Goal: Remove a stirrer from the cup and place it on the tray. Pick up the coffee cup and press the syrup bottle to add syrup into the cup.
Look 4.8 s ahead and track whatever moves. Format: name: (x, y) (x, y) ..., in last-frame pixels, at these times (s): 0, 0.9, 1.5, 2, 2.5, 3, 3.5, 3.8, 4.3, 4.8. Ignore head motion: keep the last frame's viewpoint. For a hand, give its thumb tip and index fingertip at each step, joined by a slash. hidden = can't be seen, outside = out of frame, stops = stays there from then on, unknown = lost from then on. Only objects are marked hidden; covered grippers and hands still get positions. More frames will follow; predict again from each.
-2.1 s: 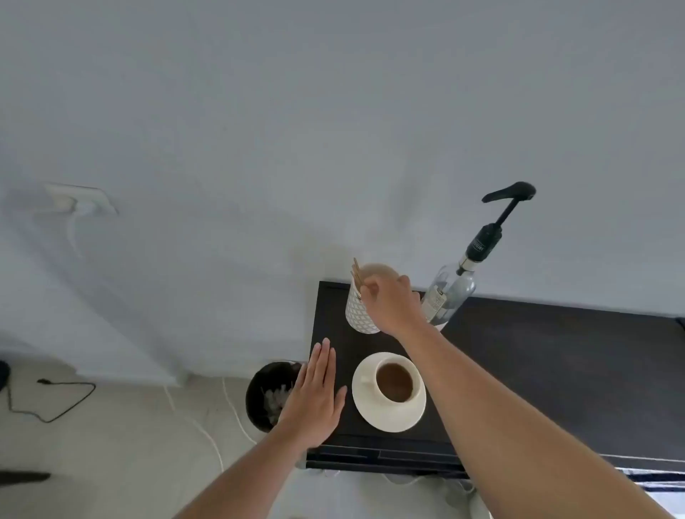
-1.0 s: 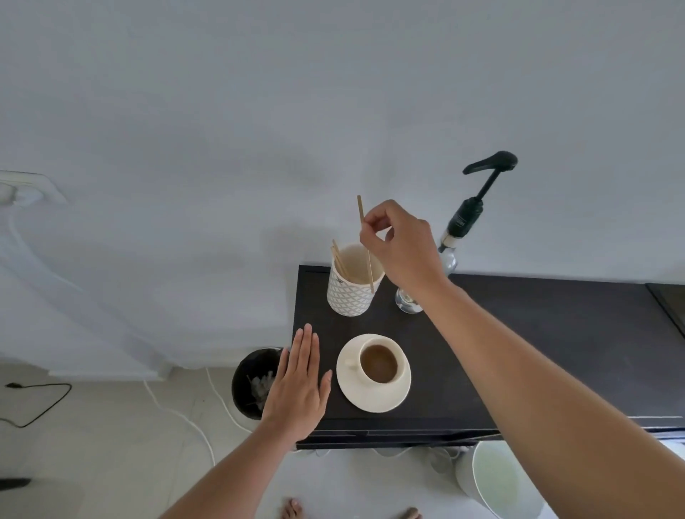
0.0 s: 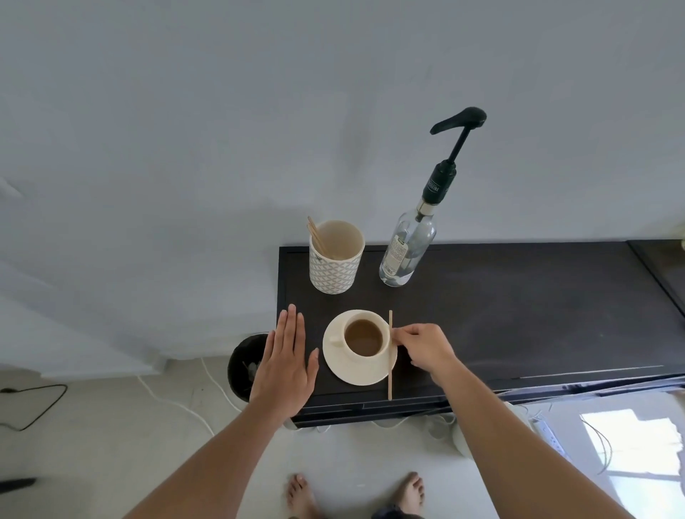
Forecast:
wooden stirrer: (391, 355) (384, 336) stops
white coffee cup: (364, 337) (364, 337) (361, 337) (374, 319) (386, 286) (402, 215) (410, 178) (413, 173) (420, 164) (423, 160)
black syrup pump head: (462, 119) (462, 119) (462, 119) (462, 119) (462, 119) (462, 119) (448, 127) (453, 127) (452, 132) (450, 134)
left hand: (314, 348)/(297, 315) (314, 348)/(299, 314) (379, 362)/(358, 315) (400, 342)/(368, 297) (415, 309)/(381, 256) (438, 241)/(401, 185) (440, 201)/(410, 145) (441, 197)/(410, 141) (446, 187)/(420, 134) (452, 182)/(424, 127)
right hand: (391, 329)/(389, 338) (406, 328)/(402, 323) (405, 337)/(407, 308) (403, 335)/(409, 305) (419, 325)/(418, 302) (516, 99)/(482, 114) (469, 88)/(435, 117) (465, 92)/(419, 124) (462, 101)/(420, 129) (462, 103)/(420, 125)

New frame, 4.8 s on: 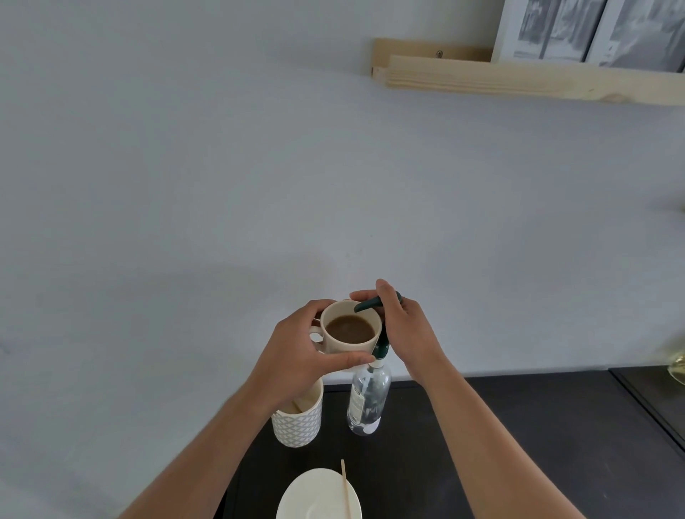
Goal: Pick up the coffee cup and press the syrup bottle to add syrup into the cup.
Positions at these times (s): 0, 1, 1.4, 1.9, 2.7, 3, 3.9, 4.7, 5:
white coffee cup: (350, 330) (352, 323) (352, 321) (351, 323) (351, 326) (350, 326) (337, 359) (302, 487) (306, 505)
left hand: (373, 353)/(347, 303) (376, 343)/(349, 295) (374, 342)/(347, 292) (372, 344)/(345, 294) (371, 347)/(343, 297) (369, 348)/(342, 299) (357, 386)/(331, 334) outside/(297, 458) outside/(301, 475)
right hand: (385, 278)/(352, 294) (380, 283)/(352, 298) (381, 279)/(351, 298) (379, 285)/(350, 297) (380, 280)/(351, 312) (379, 287)/(348, 302) (415, 272)/(379, 291) (375, 488)/(371, 496) (364, 508)/outside

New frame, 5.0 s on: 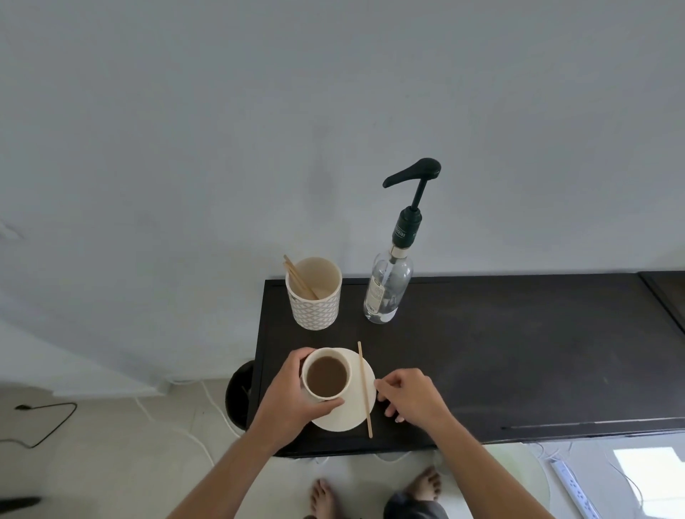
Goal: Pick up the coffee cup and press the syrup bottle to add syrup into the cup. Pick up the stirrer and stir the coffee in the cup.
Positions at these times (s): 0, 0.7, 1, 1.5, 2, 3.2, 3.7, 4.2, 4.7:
wooden stirrer: (365, 390) (365, 390) (365, 390) (362, 395) (348, 399) (296, 395) (281, 391) (264, 392) (224, 418)
left hand: (347, 402)/(321, 352) (358, 403)/(333, 350) (355, 397)/(330, 344) (321, 403)/(301, 360) (320, 410)/(294, 362) (298, 398)/(285, 360) stops
right hand: (379, 380)/(381, 394) (376, 380)/(377, 394) (369, 373)/(377, 386) (368, 404)/(376, 412) (399, 364)/(398, 370) (359, 336)/(362, 340) (356, 333)/(356, 338) (353, 340)/(350, 345) (351, 353)/(346, 361)

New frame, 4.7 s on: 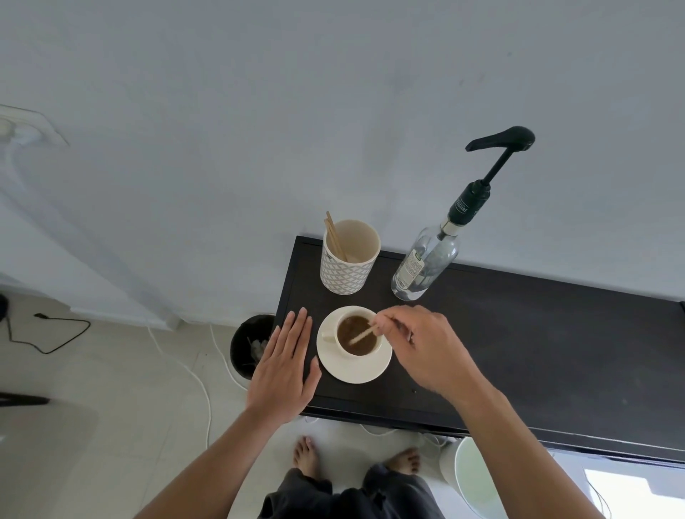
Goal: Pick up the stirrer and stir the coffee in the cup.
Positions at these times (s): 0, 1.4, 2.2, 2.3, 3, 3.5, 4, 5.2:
wooden stirrer: (366, 333) (383, 322) (383, 316) (364, 318) (378, 312) (364, 330) (387, 321) (378, 313)
right hand: (383, 321)/(375, 328) (397, 307)/(393, 313) (399, 303)/(394, 309) (382, 310)/(375, 315) (388, 303)/(381, 309) (384, 313)/(376, 322) (404, 306)/(397, 314) (392, 304)/(385, 312)

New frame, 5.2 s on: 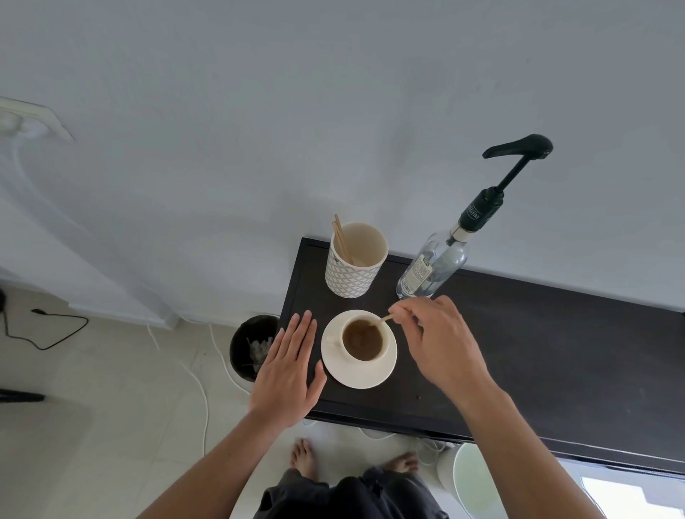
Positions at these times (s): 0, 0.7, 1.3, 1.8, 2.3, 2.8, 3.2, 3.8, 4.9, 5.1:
wooden stirrer: (386, 318) (387, 318) (386, 337) (388, 319) (368, 333) (388, 337) (392, 329) (370, 329) (378, 315) (370, 335)
right hand: (400, 310)/(393, 317) (401, 307)/(395, 315) (400, 312)/(395, 320) (404, 308)/(395, 318) (386, 319)/(377, 324) (401, 317)/(394, 324) (403, 310)/(399, 315) (381, 315)/(374, 319) (386, 303)/(380, 304) (376, 313)/(376, 318)

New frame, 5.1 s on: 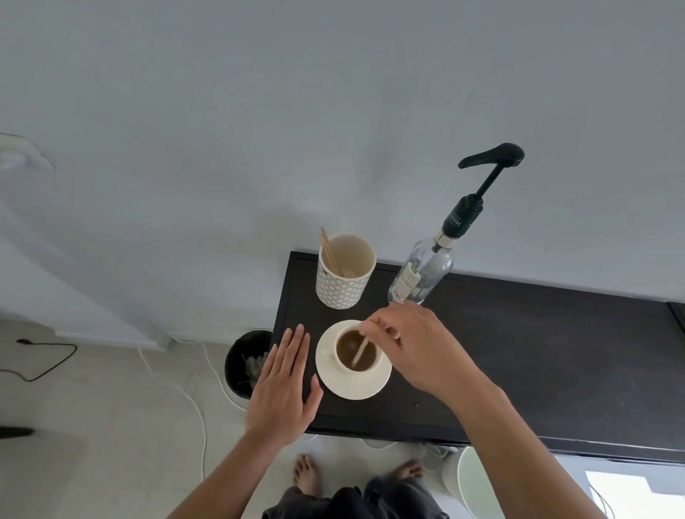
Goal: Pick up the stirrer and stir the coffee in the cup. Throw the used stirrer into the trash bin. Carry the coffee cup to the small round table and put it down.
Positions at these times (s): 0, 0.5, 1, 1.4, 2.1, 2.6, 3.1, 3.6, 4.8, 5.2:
wooden stirrer: (362, 347) (377, 346) (390, 359) (403, 342) (303, 336) (209, 317) (207, 332) hidden hidden hidden
left hand: (315, 375)/(304, 334) (315, 375)/(303, 334) (316, 376)/(305, 337) (330, 329)/(333, 324) (310, 317)/(313, 319) (211, 311)/(210, 316) (209, 325)/(206, 331) (200, 325)/(206, 335) (250, 309)/(260, 315) (326, 342)/(324, 320)
right hand: (367, 324)/(367, 329) (390, 325)/(388, 332) (404, 343)/(400, 342) (428, 325)/(424, 329) (336, 287)/(332, 298) (268, 313)/(277, 298) (268, 333)/(289, 304) (272, 332)/(290, 303) (295, 308)/(312, 288) (374, 327)/(389, 314)

